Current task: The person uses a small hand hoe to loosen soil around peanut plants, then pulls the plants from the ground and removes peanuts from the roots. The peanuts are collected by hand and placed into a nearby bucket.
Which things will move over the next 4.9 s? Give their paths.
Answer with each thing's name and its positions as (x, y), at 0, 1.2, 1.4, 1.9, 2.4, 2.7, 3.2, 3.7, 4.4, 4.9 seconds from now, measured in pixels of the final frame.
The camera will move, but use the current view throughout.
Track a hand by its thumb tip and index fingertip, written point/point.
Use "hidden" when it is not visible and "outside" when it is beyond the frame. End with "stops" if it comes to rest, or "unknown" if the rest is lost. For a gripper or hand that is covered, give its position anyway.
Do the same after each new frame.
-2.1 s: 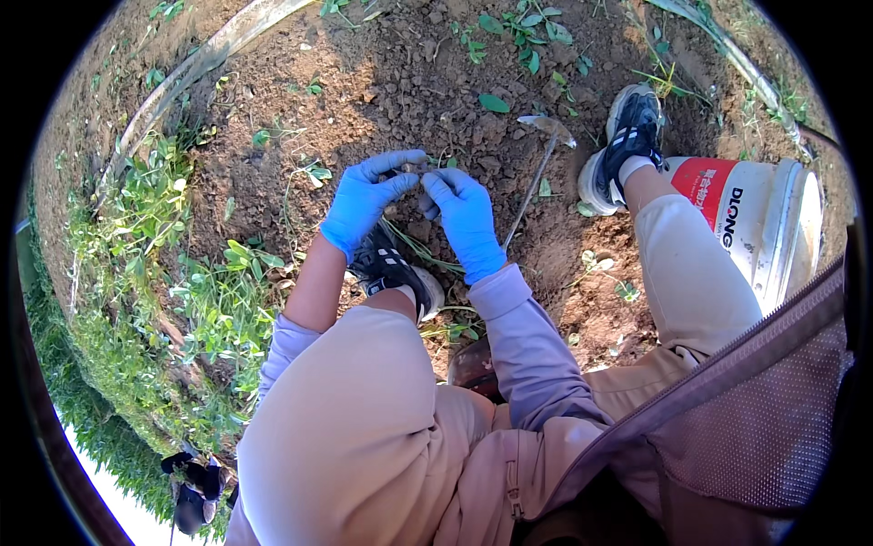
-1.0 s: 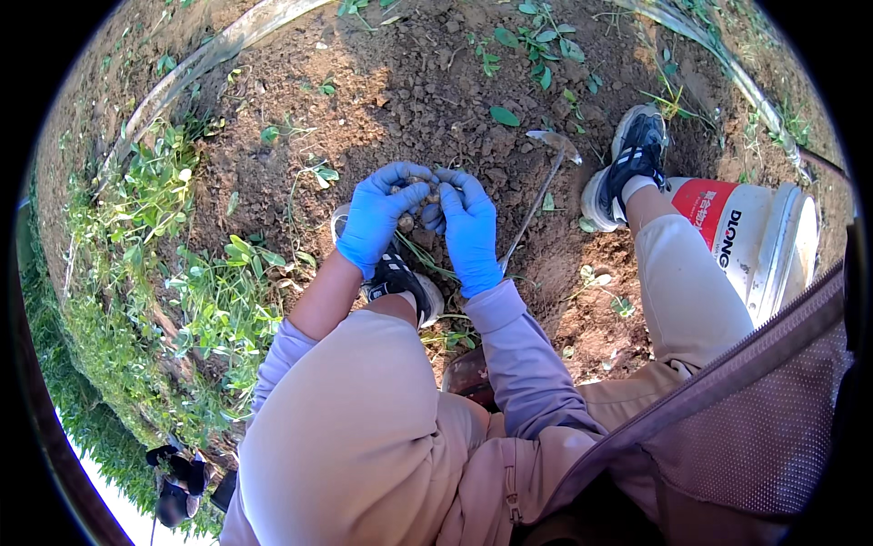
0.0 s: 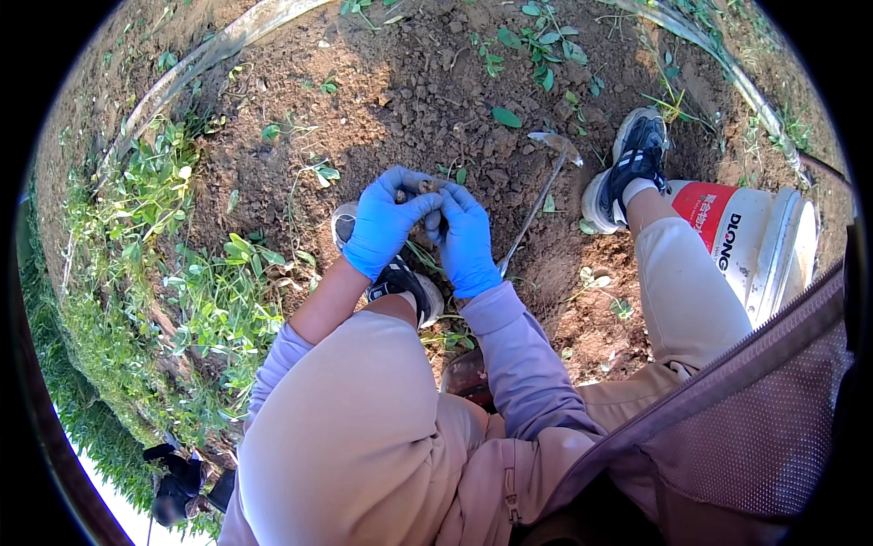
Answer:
small metal hand hoe: (543, 195) (543, 195) (543, 195) (543, 195) (543, 195) (543, 195) (543, 195) (537, 205) (448, 87) (434, 122)
handful of peanuts: (413, 192) (407, 208) (407, 211) (385, 189) (384, 195) (386, 192) (391, 205) (384, 211) (380, 220) (377, 220)
soil-covered peanut pod: hidden (458, 128) (463, 143) (417, 172) (415, 176) (414, 179) hidden hidden hidden hidden
left hand: (431, 198)/(428, 183) (409, 185)/(415, 183) (410, 188)/(414, 183) (410, 183)/(407, 168) (413, 188)/(406, 179) (416, 186)/(415, 168) (392, 174)/(402, 165) (382, 186)/(398, 179) (383, 199)/(395, 190) (377, 199)/(393, 191)
right hand: (445, 192)/(431, 185) (457, 145)/(463, 132) (450, 146)/(450, 138) (423, 152)/(416, 155) (419, 159)/(416, 171) (423, 156)/(420, 160) (493, 198)/(515, 183) (514, 242)/(510, 243) (448, 129)/(458, 136) (445, 187)/(454, 194)

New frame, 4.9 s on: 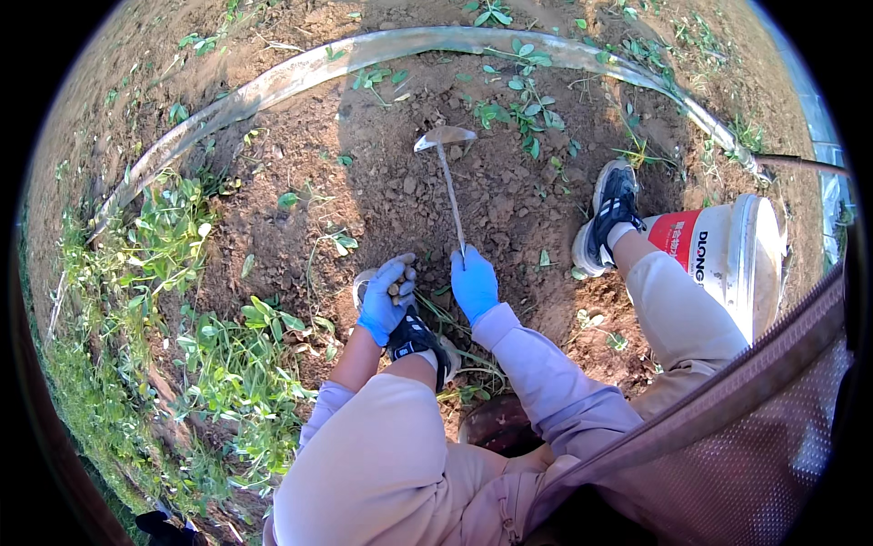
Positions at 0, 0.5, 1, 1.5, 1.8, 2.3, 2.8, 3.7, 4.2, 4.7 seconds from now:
small metal hand hoe: (452, 194) (450, 185) (481, 212) (489, 209) stops
handful of peanuts: (398, 285) (400, 285) (391, 266) (384, 237) (421, 262) (421, 267) (428, 279) (383, 277) (381, 257) (381, 268)
soil-covered peanut pod: hidden hidden hidden (467, 250) (455, 245) (443, 257) (449, 271) hidden hidden hidden
pale peanut pod: hidden hidden (388, 174) (388, 174) (388, 174) (388, 174) (388, 174) (388, 174) (384, 231) (398, 252)
left hand: (398, 265)/(411, 259) (397, 263)/(411, 259) (394, 251)/(396, 249) (397, 231)/(393, 231) (440, 260)/(440, 255) (437, 269)/(432, 251) (440, 280)/(438, 267) (377, 250)/(383, 256) (380, 238)/(380, 231) (401, 256)/(398, 240)
right hand: (456, 252)/(462, 258) (452, 241)/(458, 244) (477, 270)/(478, 274) (460, 255)/(462, 239) (447, 248)/(447, 247) (454, 240)/(445, 256) (455, 245)/(449, 256) (400, 172)/(390, 163) (394, 241)/(399, 226) (411, 243)/(409, 249)

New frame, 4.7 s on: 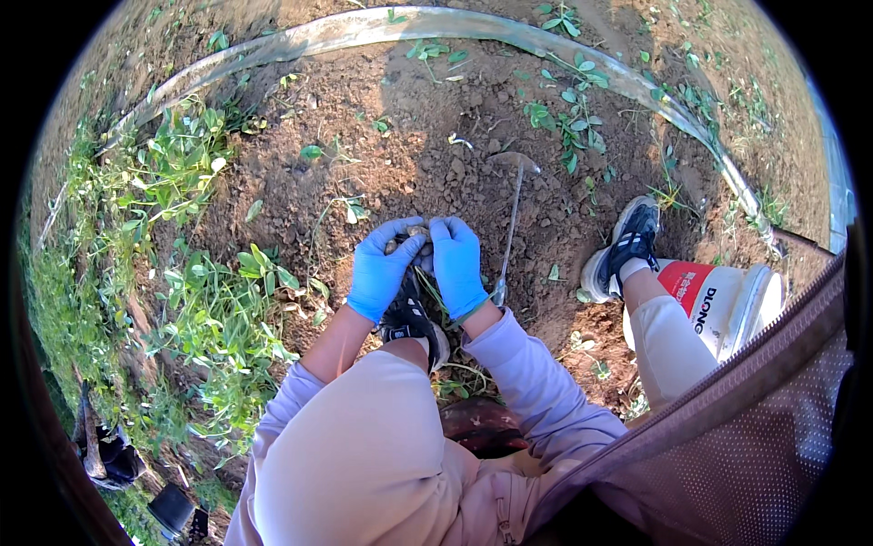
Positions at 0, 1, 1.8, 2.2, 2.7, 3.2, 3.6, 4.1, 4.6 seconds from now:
small metal hand hoe: (514, 214) (514, 214) (494, 146) (433, 179) (475, 148) (471, 187) (513, 161) (473, 172) (479, 175)
handful of peanuts: (396, 244) (403, 250) (418, 281) stops
left hand: (420, 237)/(420, 219) (396, 219)/(414, 225) (420, 250)/(426, 263) stops
right hand: (431, 225)/(428, 232) (501, 227)/(507, 229) (482, 213)/(494, 218) (456, 260)/(468, 255) (471, 214)/(484, 213) (465, 264)/(475, 263) (495, 226)/(504, 228) (455, 236)/(466, 236) (468, 253)/(477, 253)

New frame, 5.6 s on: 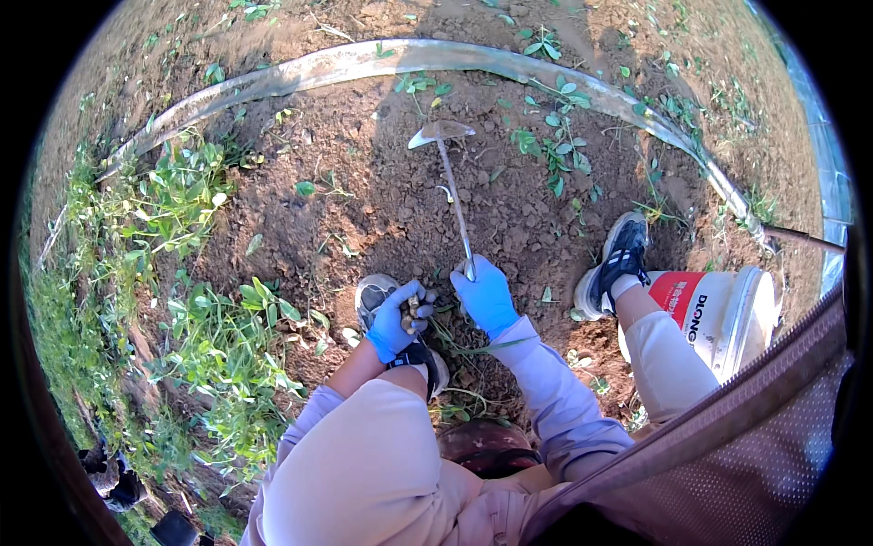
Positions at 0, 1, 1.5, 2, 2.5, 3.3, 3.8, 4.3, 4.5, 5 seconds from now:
small metal hand hoe: (456, 198) (482, 279) (462, 223) (494, 286) (453, 149) (497, 186) (454, 186) (511, 148) (487, 144) (455, 229)
right hand: (455, 275)/(463, 277) (493, 346)/(501, 345) (460, 276)/(469, 283) (503, 356)/(507, 354) (460, 199)/(471, 209) (506, 247)/(513, 254) (463, 238)/(472, 248) (508, 205)/(515, 215) (483, 188)/(493, 198) (485, 282)/(497, 288)

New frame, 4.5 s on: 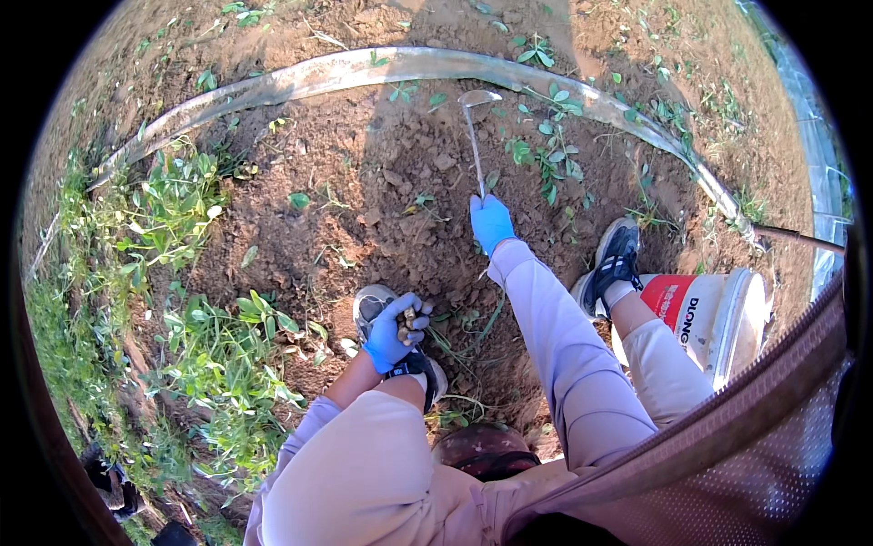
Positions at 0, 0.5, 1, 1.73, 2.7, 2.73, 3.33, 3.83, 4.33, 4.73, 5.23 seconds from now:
small metal hand hoe: (476, 153) (447, 238) (486, 156) (463, 205) (477, 181) (486, 168) (432, 246) (478, 204) (460, 272) (542, 301) (473, 192)
right hand: (473, 197)/(482, 206) (478, 290)/(490, 295) (470, 202)/(480, 209) (469, 273)/(480, 280) (472, 242)/(480, 254) (478, 229)/(484, 242) (449, 288)/(452, 313) (493, 258)/(485, 285) (482, 319)/(483, 348) (538, 353)/(520, 374) (478, 238)/(486, 245)

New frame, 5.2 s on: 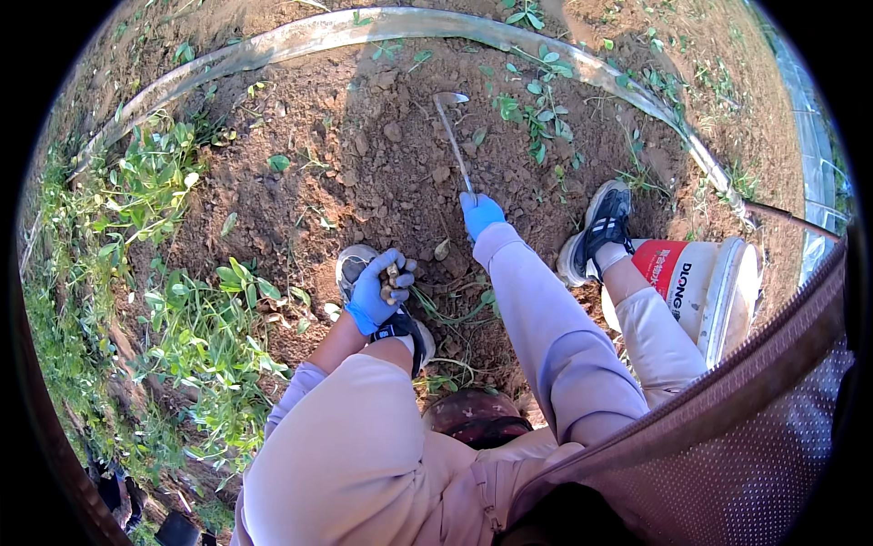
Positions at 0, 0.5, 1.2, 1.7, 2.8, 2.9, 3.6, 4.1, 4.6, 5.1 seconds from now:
small metal hand hoe: (456, 149) (482, 242) (482, 147) (492, 248) (422, 209) (438, 190) (408, 158) (440, 147) (345, 119) (421, 223)
right hand: (461, 196)/(470, 204) (492, 308)/(492, 316) (491, 192)/(503, 200) (500, 307)/(509, 315) (444, 271)/(451, 279) (447, 258)/(451, 269) (411, 232)/(421, 227) (427, 207)/(439, 208) (354, 200)/(369, 198) (443, 306)/(456, 304)

